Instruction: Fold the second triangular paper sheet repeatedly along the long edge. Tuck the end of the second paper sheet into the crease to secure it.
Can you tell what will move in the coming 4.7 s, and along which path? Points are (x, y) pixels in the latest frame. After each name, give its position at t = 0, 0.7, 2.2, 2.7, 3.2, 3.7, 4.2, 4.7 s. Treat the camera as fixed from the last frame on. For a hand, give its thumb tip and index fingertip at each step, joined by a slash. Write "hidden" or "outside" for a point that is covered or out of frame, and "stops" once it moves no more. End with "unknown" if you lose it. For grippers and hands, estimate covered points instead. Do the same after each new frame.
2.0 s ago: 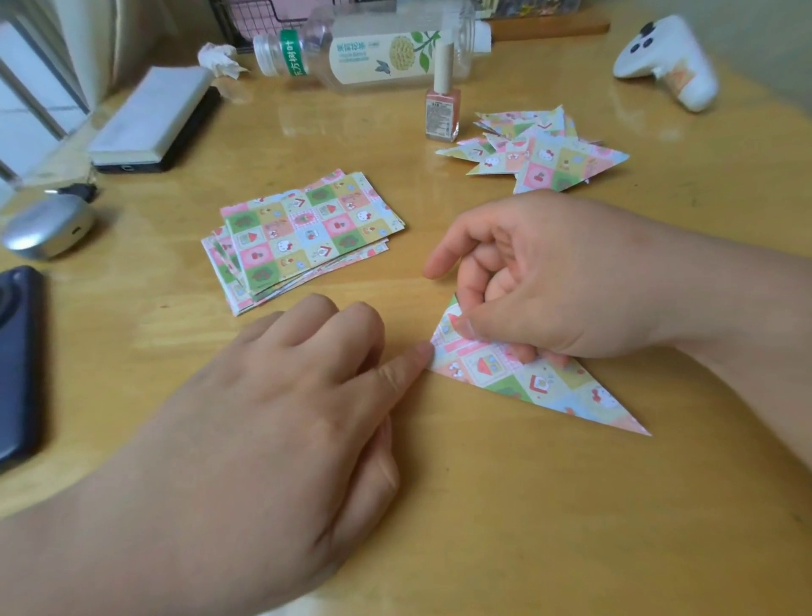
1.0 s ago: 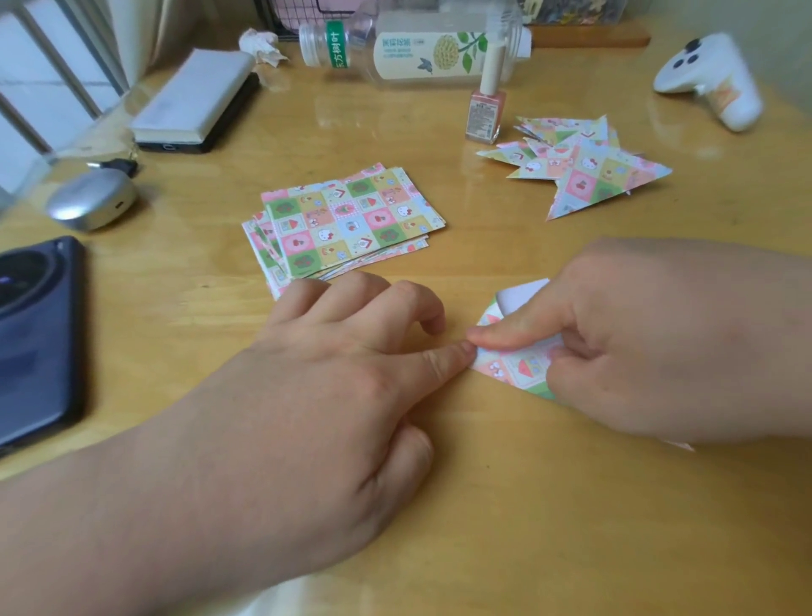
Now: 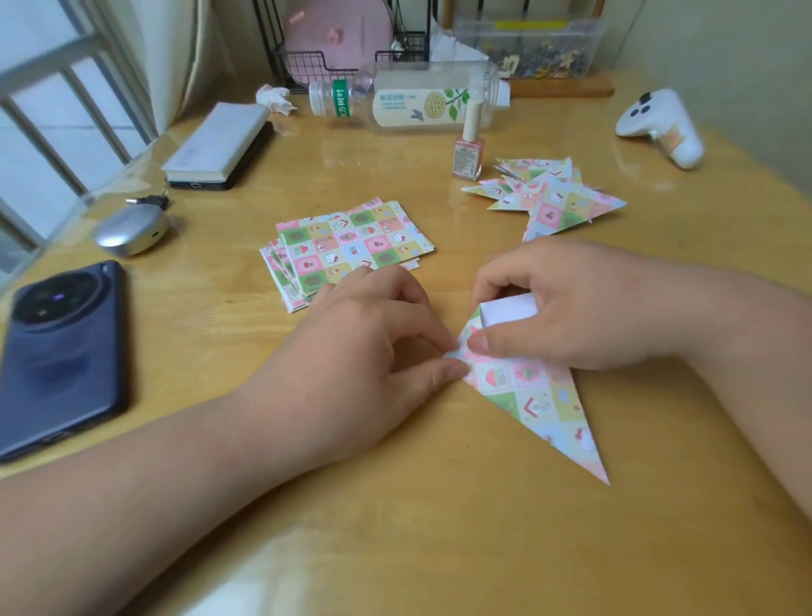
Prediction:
patterned paper folded into a triangle: (530, 378) (461, 305) (472, 358) (530, 325) (504, 348) (511, 285) (512, 273) (503, 263)
left hand: (468, 365)/(456, 348) (479, 242)/(475, 262) (429, 280)/(443, 300) (380, 251)/(390, 274) (448, 296)/(455, 301) (427, 263)/(434, 275) (449, 255)/(447, 272) (433, 255)/(441, 247)
right hand: (463, 341)/(487, 328) (476, 243)/(479, 257) (462, 282)/(464, 295) (527, 255)/(529, 267) (497, 280)/(498, 289) (503, 251)/(484, 258) (487, 264)/(453, 248) (480, 256)/(457, 246)

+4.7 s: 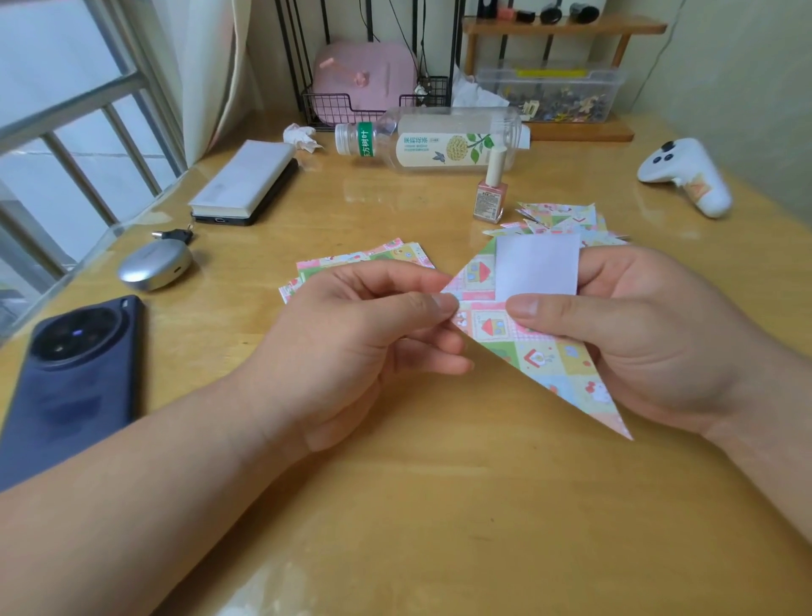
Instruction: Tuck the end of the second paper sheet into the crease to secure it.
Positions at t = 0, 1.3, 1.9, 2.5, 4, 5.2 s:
patterned paper folded into a triangle: (533, 324) (502, 309) (504, 311) (515, 312) (534, 312) (530, 319)
left hand: (460, 314)/(470, 306) (461, 315)/(458, 298) (467, 327)/(466, 296) (479, 340)/(470, 304) (459, 325)/(455, 347) (484, 353)/(464, 374)
right hand: (508, 315)/(482, 300) (522, 295)/(522, 304) (511, 303)/(521, 312) (494, 344)/(488, 245) (505, 347)/(498, 268) (491, 359)/(483, 257)

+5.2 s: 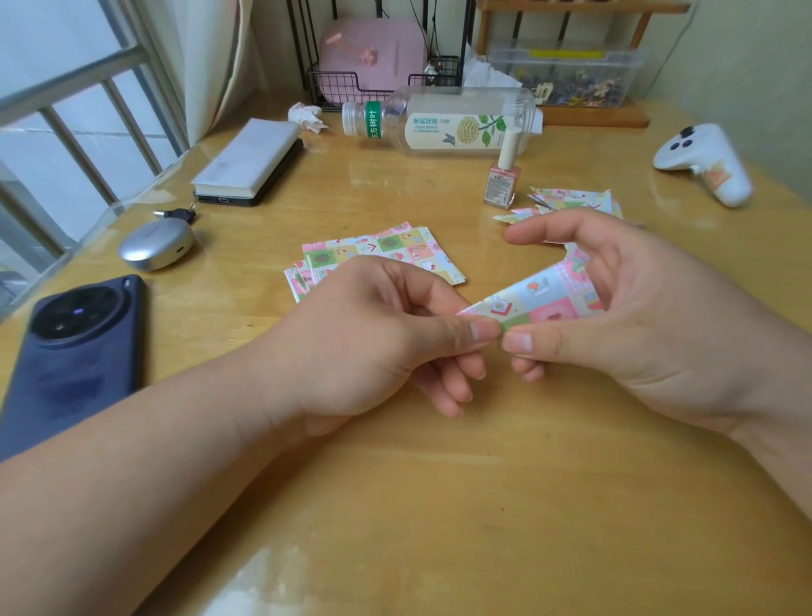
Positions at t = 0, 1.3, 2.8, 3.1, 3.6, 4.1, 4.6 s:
patterned paper folded into a triangle: (548, 305) (527, 344) (541, 380) (515, 339) (547, 331) (532, 330) (532, 335)
left hand: (500, 339)/(477, 360) (500, 338)/(498, 364) (493, 344)/(492, 368) (464, 318)/(456, 341) (495, 323)/(481, 319) (481, 354)/(489, 286) (475, 304)/(482, 303)
right hand: (505, 346)/(499, 240) (502, 398)/(472, 283) (524, 349)/(530, 340) (599, 248)/(603, 255) (527, 289)/(536, 314) (525, 285)/(517, 306) (537, 262)/(511, 289)

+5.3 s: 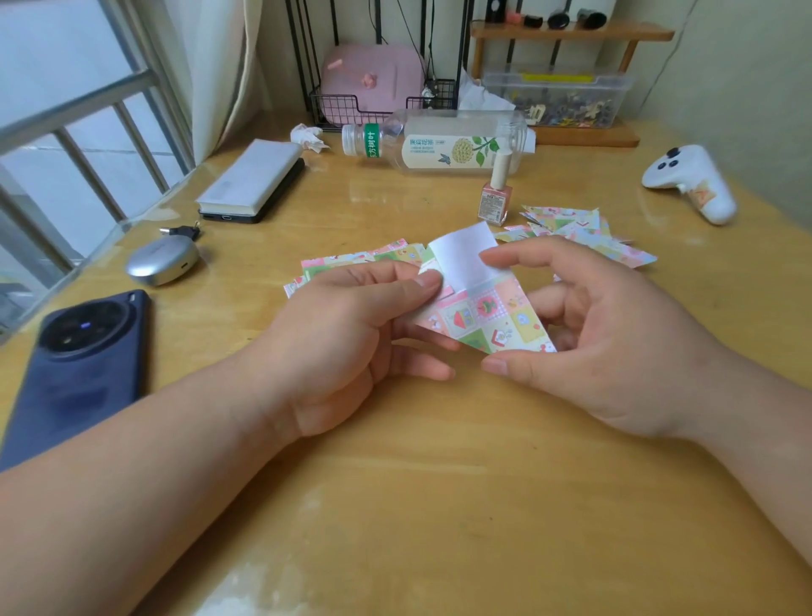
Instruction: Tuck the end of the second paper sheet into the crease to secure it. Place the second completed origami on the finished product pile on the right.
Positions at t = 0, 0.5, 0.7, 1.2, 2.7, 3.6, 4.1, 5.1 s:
patterned paper folded into a triangle: (480, 305) (492, 316) (480, 295) (486, 324) (518, 342) (502, 393) (481, 351) (544, 393)
left hand: (442, 286)/(451, 304) (453, 301)/(459, 318) (443, 294)/(454, 306) (449, 296)/(455, 298) (478, 318)/(467, 331) (478, 324)/(471, 343) (448, 300)/(443, 317) (438, 353)/(446, 370)
right hand: (483, 367)/(478, 258) (505, 368)/(499, 293) (507, 355)/(492, 335) (500, 299)/(530, 264) (509, 334)/(503, 284) (490, 331)/(482, 344) (578, 291)/(575, 304) (502, 348)/(511, 346)

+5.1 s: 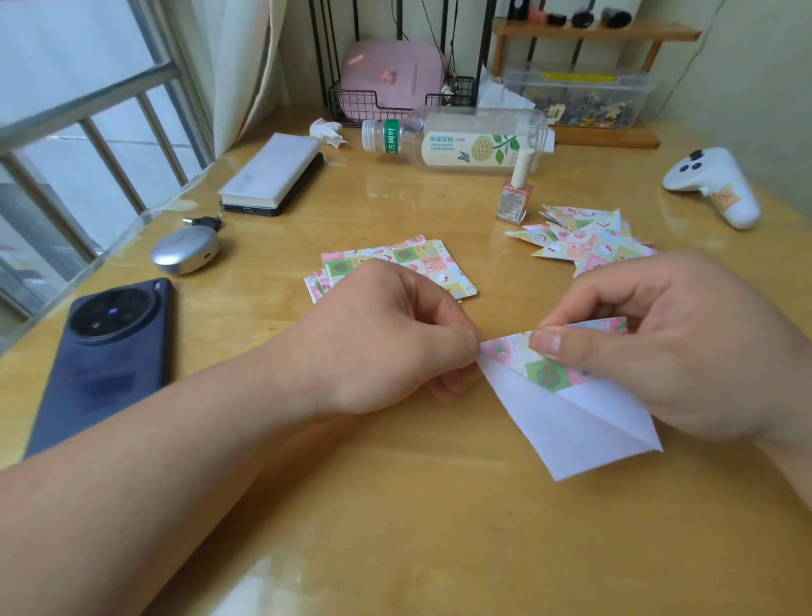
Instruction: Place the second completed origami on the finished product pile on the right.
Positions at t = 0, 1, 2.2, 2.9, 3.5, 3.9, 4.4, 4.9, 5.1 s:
patterned paper folded into a triangle: (568, 391) (566, 384) (584, 359) (568, 323) (552, 337) (541, 361) (531, 331) (519, 321) (504, 315)
left hand: (461, 349)/(469, 366) (511, 342)/(498, 359) (506, 344)/(512, 326) (491, 329)/(475, 304) (509, 349)/(498, 327) (517, 364)/(476, 409) (508, 337)/(485, 387) (516, 359)/(479, 398) (493, 353)/(469, 382)
right hand: (527, 345)/(537, 343) (520, 357)/(516, 270) (559, 356)/(537, 276) (596, 246)/(539, 251) (532, 314)/(541, 249) (514, 343)/(517, 273) (517, 372)/(514, 261) (524, 365)/(524, 225) (543, 362)/(538, 215)

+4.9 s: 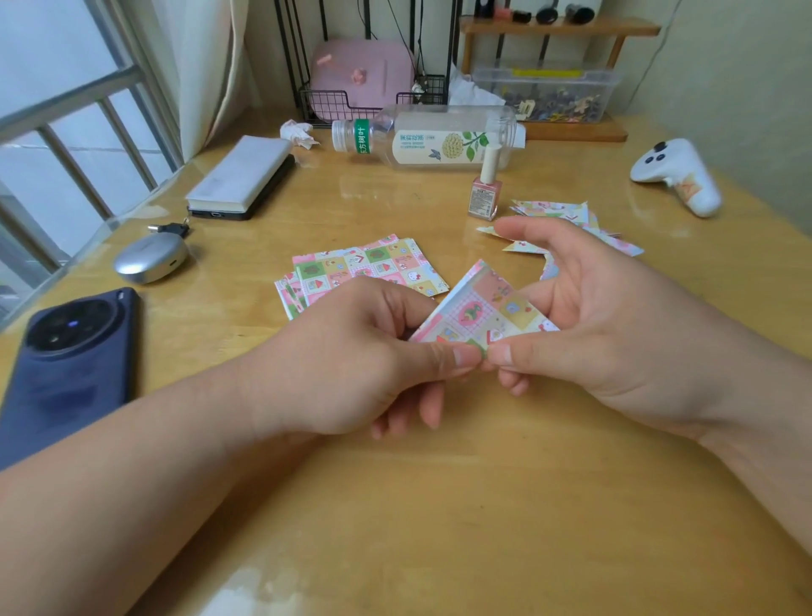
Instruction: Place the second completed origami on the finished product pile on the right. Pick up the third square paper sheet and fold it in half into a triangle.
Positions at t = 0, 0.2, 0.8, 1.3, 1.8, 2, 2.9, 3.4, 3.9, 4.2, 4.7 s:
patterned paper folded into a triangle: (485, 315) (470, 310) (476, 311) (497, 308) (482, 334) (482, 314) (562, 236) stops
flat patterned paper sheet: (370, 268) (370, 268) (370, 268) (370, 268) (370, 268) (370, 268) (391, 267) (388, 275) (390, 294) stops
left hand: (481, 353)/(446, 394) (459, 348)/(436, 378) (467, 350)/(452, 380) (425, 348)/(419, 369) (481, 343)/(451, 366) (482, 325)/(423, 361) (410, 295)/(390, 273) (374, 263)/(377, 278) (410, 307)/(398, 264) (416, 318)/(373, 257) (415, 320)/(362, 268)
right hand: (490, 359)/(486, 220) (510, 355)/(500, 209) (467, 343)/(482, 350) (505, 342)/(509, 346) (488, 364)/(527, 370) (495, 325)/(529, 334) (521, 291)/(533, 296) (520, 305)/(527, 307) (518, 310)/(525, 311) stops

